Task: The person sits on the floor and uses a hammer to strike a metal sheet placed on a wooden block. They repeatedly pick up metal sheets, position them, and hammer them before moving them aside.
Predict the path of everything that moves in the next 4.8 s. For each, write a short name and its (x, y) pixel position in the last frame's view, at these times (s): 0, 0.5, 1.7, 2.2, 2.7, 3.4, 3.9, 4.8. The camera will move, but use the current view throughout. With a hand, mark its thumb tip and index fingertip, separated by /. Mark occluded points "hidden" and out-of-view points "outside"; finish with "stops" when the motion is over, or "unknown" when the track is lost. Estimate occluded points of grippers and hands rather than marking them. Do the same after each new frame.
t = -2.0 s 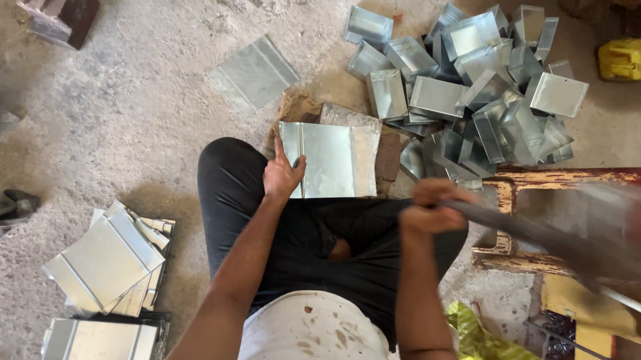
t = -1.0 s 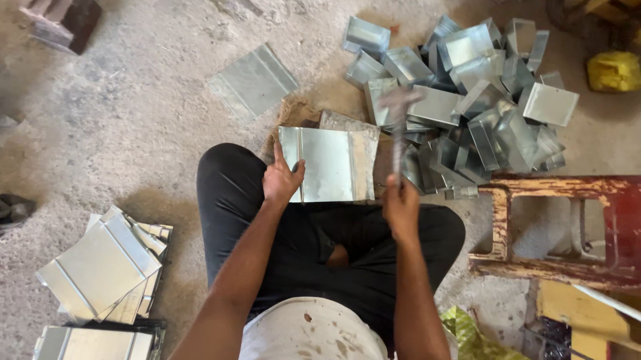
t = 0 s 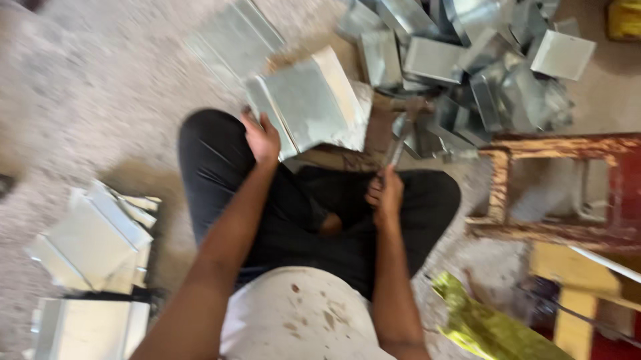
claw hammer: (401, 138) (383, 142) (412, 155) (376, 150) (364, 147) (364, 145) (342, 149) (364, 171)
creased galvanized metal sheet: (303, 103) (325, 86) (327, 94) (328, 91) (327, 88) (328, 86) (328, 84) (307, 85)
left hand: (269, 115)/(248, 106) (300, 118)/(266, 88) (315, 97)/(290, 91) (317, 93)/(292, 88) (314, 90)/(290, 86) (315, 91)/(291, 88) (312, 86)/(290, 83) (294, 114)/(277, 111)
right hand: (394, 167)/(382, 179) (374, 171)/(366, 182) (392, 184)/(389, 179) (373, 166)/(384, 153) (361, 166)/(371, 148) (357, 170)/(366, 153) (345, 168)/(348, 155) (365, 175)/(367, 165)

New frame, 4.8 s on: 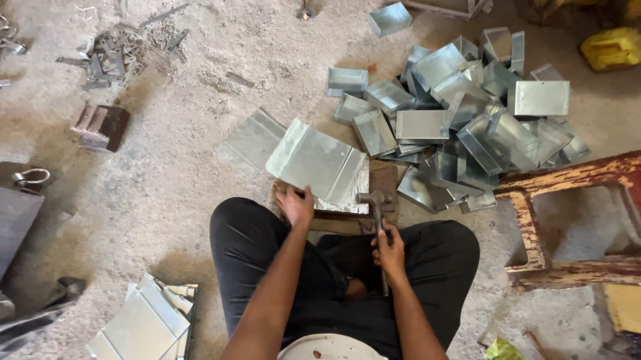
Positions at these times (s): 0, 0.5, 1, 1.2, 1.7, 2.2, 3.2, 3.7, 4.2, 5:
claw hammer: (380, 228) (380, 226) (367, 222) (363, 224) (382, 216) (368, 223) (398, 209) (365, 226) (550, 313) (476, 285)
creased galvanized metal sheet: (316, 163) (323, 169) (331, 177) (321, 173) (323, 173) (321, 172) (318, 174) (319, 175) stops
left hand: (307, 189)/(293, 188) (290, 173)/(273, 158) (301, 183)/(293, 174) (292, 176)/(284, 171) (298, 182)/(288, 172) (298, 179)/(290, 170) (294, 184)/(279, 169) stops
right hand: (381, 232)/(381, 222) (374, 233)/(383, 219) (363, 239)/(375, 217) (362, 242)/(369, 234) (373, 241)/(374, 250) (368, 243)/(368, 256) (398, 244)/(392, 258) (375, 247)/(373, 254) (508, 308)/(489, 269) (418, 265)/(417, 256)

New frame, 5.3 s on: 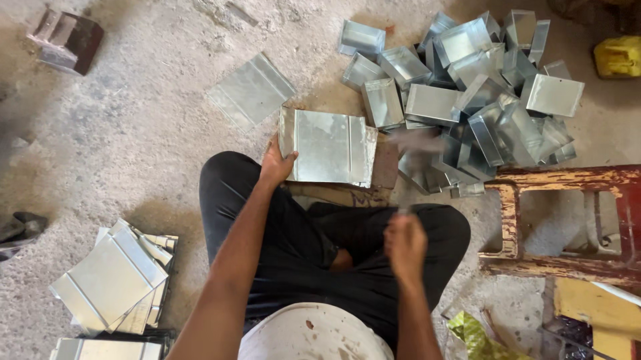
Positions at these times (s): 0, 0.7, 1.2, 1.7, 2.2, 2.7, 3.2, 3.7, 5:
claw hammer: (409, 178) (413, 189) (376, 202) (583, 312) (498, 239) (481, 315) (389, 191) (436, 226) (440, 237)
creased galvanized metal sheet: (324, 147) (320, 151) (325, 153) (325, 150) (327, 161) stops
left hand: (296, 155)/(278, 130) (296, 159)/(275, 136) (297, 157)/(279, 137) (296, 156)/(276, 131) (297, 166)/(276, 146) (296, 166)/(284, 144) (296, 164)/(280, 140) stops
right hand: (404, 222)/(395, 233) (401, 227)/(393, 233) (377, 229)/(377, 237) (558, 317)/(540, 274) (465, 262)/(448, 241) (492, 312)/(467, 313) (384, 216)/(378, 226) (397, 225)/(400, 225) (405, 238)/(396, 233)

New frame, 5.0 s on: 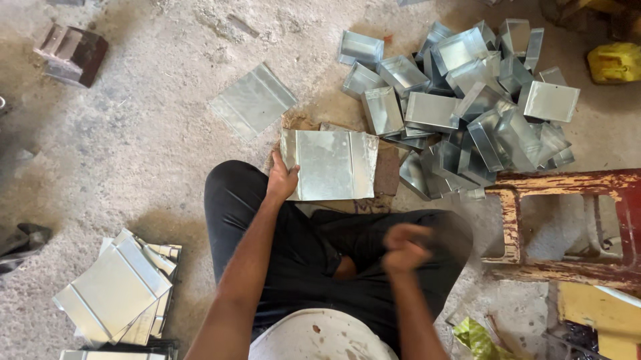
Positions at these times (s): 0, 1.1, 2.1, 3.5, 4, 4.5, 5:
claw hammer: (441, 238) (537, 249) (403, 207) (393, 196) (562, 294) (473, 167) (367, 196)
creased galvanized metal sheet: (327, 165) (324, 169) (326, 172) (329, 175) (328, 180) (330, 181) (327, 194)
left hand: (297, 166)/(278, 150) (294, 172)/(276, 158) (294, 175)/(278, 160) (298, 179)/(283, 164) (298, 182)/(282, 169) (299, 182)/(284, 170) (300, 194)/(283, 182)
right hand: (406, 240)/(398, 236) (502, 256)/(483, 246) (399, 229)/(393, 233) (389, 225)/(387, 235) (518, 278)/(495, 242) (450, 223)/(430, 221) (375, 225)/(372, 237)

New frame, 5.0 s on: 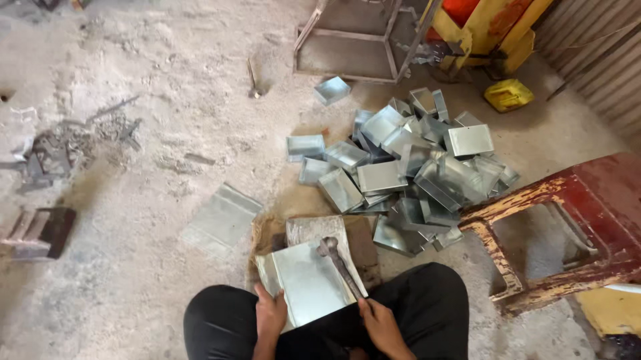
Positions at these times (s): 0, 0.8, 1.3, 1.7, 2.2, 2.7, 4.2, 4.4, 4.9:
claw hammer: (344, 272) (346, 260) (465, 302) (436, 231) (353, 232) (351, 246) (374, 228) (367, 251) (369, 261)
creased galvanized metal sheet: (309, 282) (307, 273) (312, 269) (307, 268) (306, 270) (304, 266) (299, 255) (284, 236) (280, 238)
left hand: (281, 291)/(262, 284) (279, 284)/(263, 276) (282, 281)/(265, 276) (277, 281)/(259, 274) (276, 282)/(259, 276) (274, 279)/(256, 273) (270, 269)/(249, 261) (261, 260)/(240, 255) (266, 263)/(244, 254)
right hand: (360, 300)/(361, 314) (361, 287)/(364, 295) (407, 301)/(399, 293) (417, 275)/(402, 279) (367, 267)/(366, 286) (354, 276)/(358, 282) (378, 267)/(371, 281) (373, 278)/(372, 295) (365, 285)/(367, 292)

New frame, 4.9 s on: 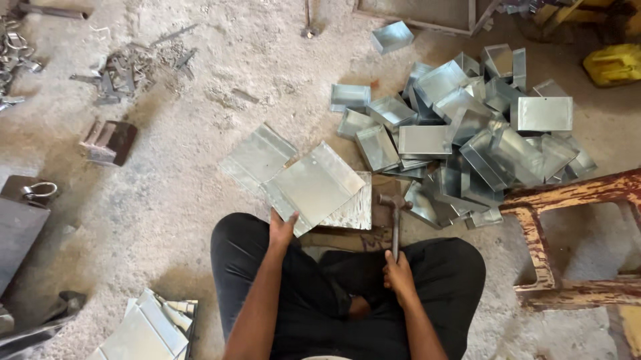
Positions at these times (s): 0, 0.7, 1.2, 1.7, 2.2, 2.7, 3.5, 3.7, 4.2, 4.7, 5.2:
claw hammer: (396, 228) (398, 215) (394, 217) (383, 224) (376, 237) (423, 207) (401, 182) (392, 175) (367, 191) (358, 205) (413, 206)
creased galvanized metal sheet: (312, 188) (331, 174) (321, 196) (321, 197) (335, 198) (334, 205) (333, 203) (332, 206) (329, 204) (325, 200) (327, 197)
left hand: (296, 209)/(276, 197) (338, 222)/(354, 201) (299, 204)/(285, 196) (314, 212)/(293, 213) (316, 185)/(286, 169) (319, 206)/(290, 201) (317, 202)/(287, 203) (316, 203)/(283, 198) (312, 200)/(284, 201) (309, 197)/(278, 198) (310, 196)/(277, 195)
right hand: (387, 249)/(387, 256) (386, 241)/(388, 245) (387, 246)/(390, 238) (380, 240)/(390, 224) (370, 248)/(377, 233) (407, 231)/(421, 207) (386, 200)/(399, 180) (390, 194)/(393, 188) (377, 206)/(382, 191) (366, 214)/(372, 199) (390, 222)/(393, 215)

